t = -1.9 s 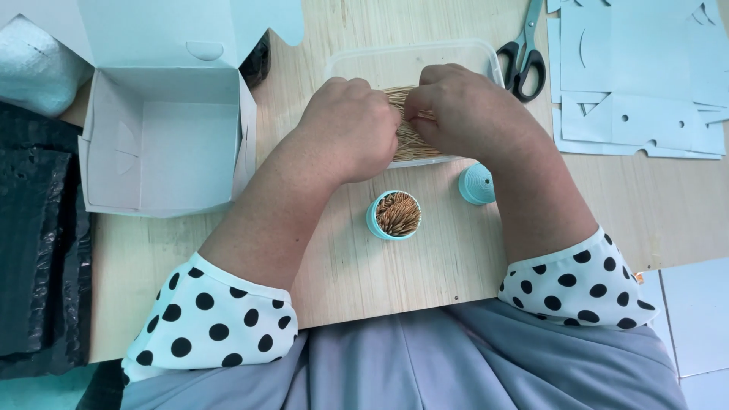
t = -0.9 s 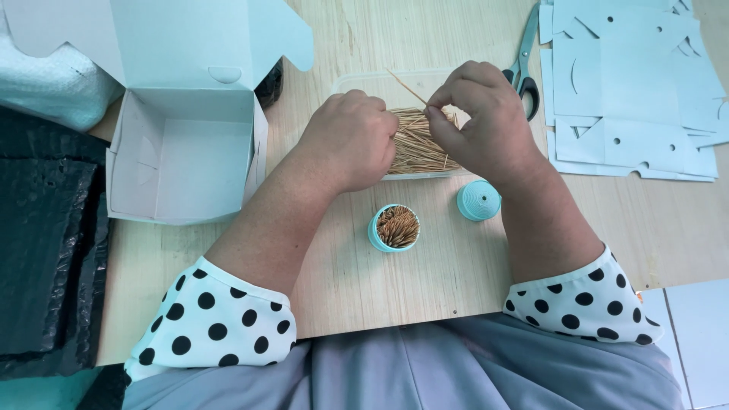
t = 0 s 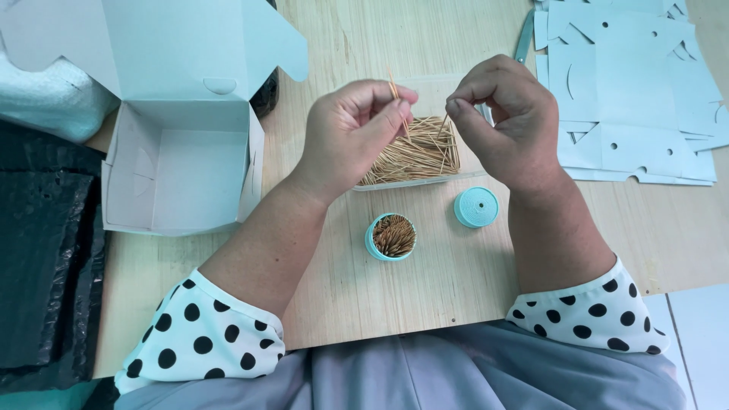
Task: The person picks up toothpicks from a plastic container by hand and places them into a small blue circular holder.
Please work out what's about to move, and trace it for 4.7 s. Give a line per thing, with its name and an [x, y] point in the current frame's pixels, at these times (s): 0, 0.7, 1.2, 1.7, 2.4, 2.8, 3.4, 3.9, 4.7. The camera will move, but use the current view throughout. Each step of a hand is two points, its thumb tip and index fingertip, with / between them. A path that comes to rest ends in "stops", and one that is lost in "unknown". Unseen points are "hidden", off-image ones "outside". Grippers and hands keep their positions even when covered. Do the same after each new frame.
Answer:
small bunch of toothpicks: [400, 109] [424, 130] [424, 141] [415, 229] [413, 243] [399, 242] hidden hidden hidden
left hand: [403, 108]/[410, 122] [430, 132]/[430, 143] [431, 144]/[439, 144] [414, 236]/[427, 241] [416, 241]/[410, 241] [369, 211]/[380, 214] [347, 181]/[360, 196] [391, 221]/[400, 229] [382, 212]/[369, 233]
right hand: [454, 100]/[457, 109] [421, 188]/[441, 74] [399, 184]/[429, 102] [434, 223]/[423, 207] [421, 241]/[419, 241] [407, 243]/[406, 238] [401, 233]/[401, 232] [441, 211]/[419, 221] [441, 217]/[409, 230]

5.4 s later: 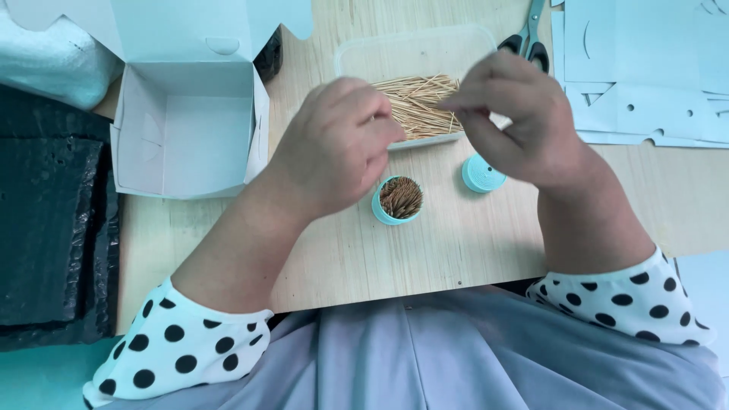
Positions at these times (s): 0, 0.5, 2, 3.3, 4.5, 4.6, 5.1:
small bunch of toothpicks: hidden hidden [416, 79] [424, 42] [393, 45] [394, 48] [416, 76]
left hand: [373, 132]/[394, 137] [389, 104]/[393, 107] [360, 100]/[358, 112] [405, 73]/[408, 82] [396, 41]/[399, 43] [396, 43]/[400, 42] [422, 73]/[423, 72]
right hand: [464, 95]/[441, 103] [425, 92]/[421, 96] [439, 80]/[440, 88] [440, 57]/[441, 72] [427, 64]/[423, 52] [417, 76]/[440, 18] [400, 138]/[430, 16]

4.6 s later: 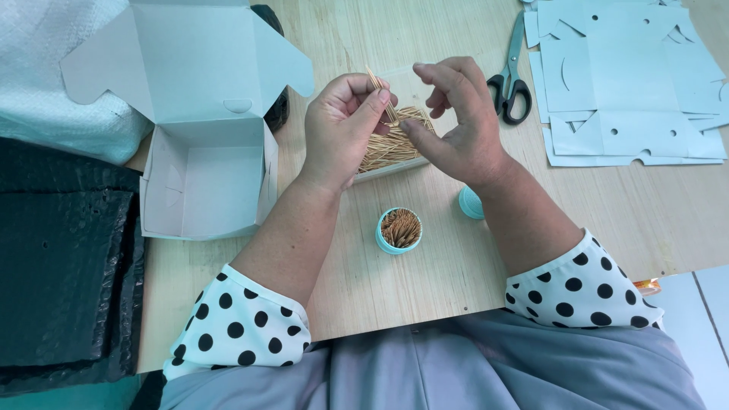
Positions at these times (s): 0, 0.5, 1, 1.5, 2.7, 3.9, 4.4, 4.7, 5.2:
small bunch of toothpicks: [383, 97] [403, 118] [407, 126] [419, 167] [398, 214] hidden hidden hidden hidden
left hand: [384, 92]/[387, 91] [409, 115]/[410, 114] [414, 122]/[415, 119] [420, 179]/[420, 181] [382, 211]/[393, 221] [378, 212]/[384, 225] [367, 196]/[382, 198] [371, 176]/[366, 174] [369, 128]/[376, 128]
right hand: [404, 118]/[419, 71] [394, 172]/[409, 71] [394, 164]/[404, 88] [436, 170]/[428, 139] [400, 216]/[404, 218] [432, 201]/[397, 217] [448, 167]/[420, 177] [436, 154]/[411, 152] [402, 135]/[401, 146]

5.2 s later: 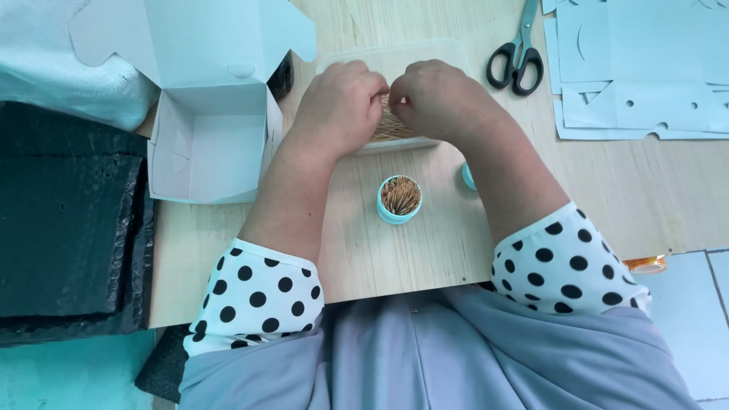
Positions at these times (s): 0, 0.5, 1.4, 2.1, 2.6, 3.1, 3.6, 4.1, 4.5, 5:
small bunch of toothpicks: hidden hidden [390, 113] [405, 93] [409, 88] [405, 88] [405, 93] [397, 87] [402, 62] [388, 65]
left hand: [372, 96]/[380, 97] [368, 113]/[365, 123] [367, 104]/[366, 113] [385, 96]/[380, 101] [385, 91]/[383, 98] [386, 91]/[389, 93] [390, 94]/[389, 98] [385, 86]/[391, 89] [407, 75]/[407, 67] [390, 67]/[392, 76]
right hand: [406, 104]/[405, 117] [406, 117]/[406, 123] [408, 113]/[413, 120] [414, 93]/[418, 95] [426, 84]/[426, 86] [413, 92]/[410, 84] [411, 91]/[410, 92] [405, 86]/[409, 87] [407, 73]/[410, 78] [419, 78]/[414, 60]

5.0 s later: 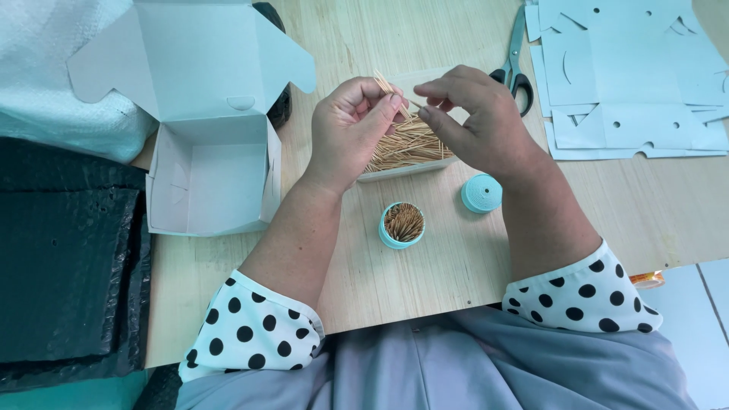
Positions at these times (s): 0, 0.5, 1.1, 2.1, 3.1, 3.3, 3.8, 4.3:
small bunch of toothpicks: [393, 98] [413, 118] [413, 174] [413, 201] [396, 211] hidden hidden hidden
left hand: [396, 100]/[397, 108] [416, 121]/[416, 124] [415, 181]/[409, 191] [414, 200]/[415, 209] [367, 199]/[394, 203] [369, 201]/[396, 207] [385, 200]/[400, 217] [377, 159]/[406, 160]
right hand: [423, 109]/[418, 92] [405, 158]/[425, 77] [394, 202]/[413, 149] [420, 195]/[422, 192] [396, 207]/[403, 208] [417, 197]/[404, 203] [433, 193]/[404, 214] [439, 122]/[416, 131]

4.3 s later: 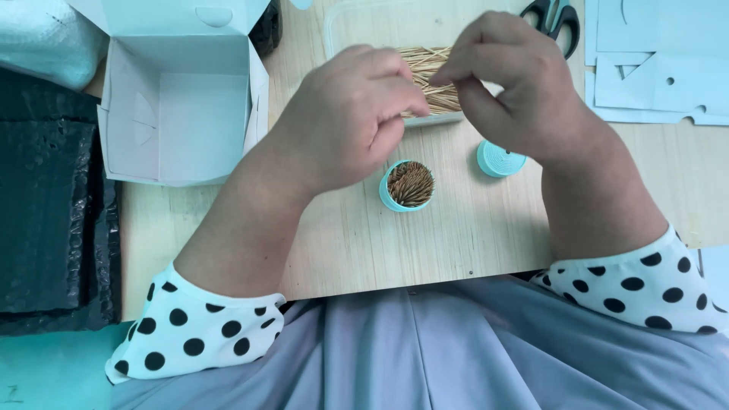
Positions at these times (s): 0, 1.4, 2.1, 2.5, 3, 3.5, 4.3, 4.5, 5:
small bunch of toothpicks: hidden hidden [431, 35] [448, 32] [450, 27] [448, 27] [449, 34] [444, 40] [436, 144]
left hand: [387, 110]/[423, 115] [398, 76]/[381, 85] [394, 42]/[388, 53] [428, 43]/[427, 51] [441, 26]/[445, 31] [446, 33]/[450, 30] [450, 57]/[444, 57] [449, 64]/[440, 56] [438, 154]/[424, 166]
right hand: [469, 66]/[438, 76] [441, 69]/[437, 81] [446, 37]/[442, 37] [460, 30]/[464, 39] [454, 23]/[457, 28] [448, 30]/[452, 32] [443, 44]/[445, 32] [433, 82]/outside [407, 171]/[439, 100]

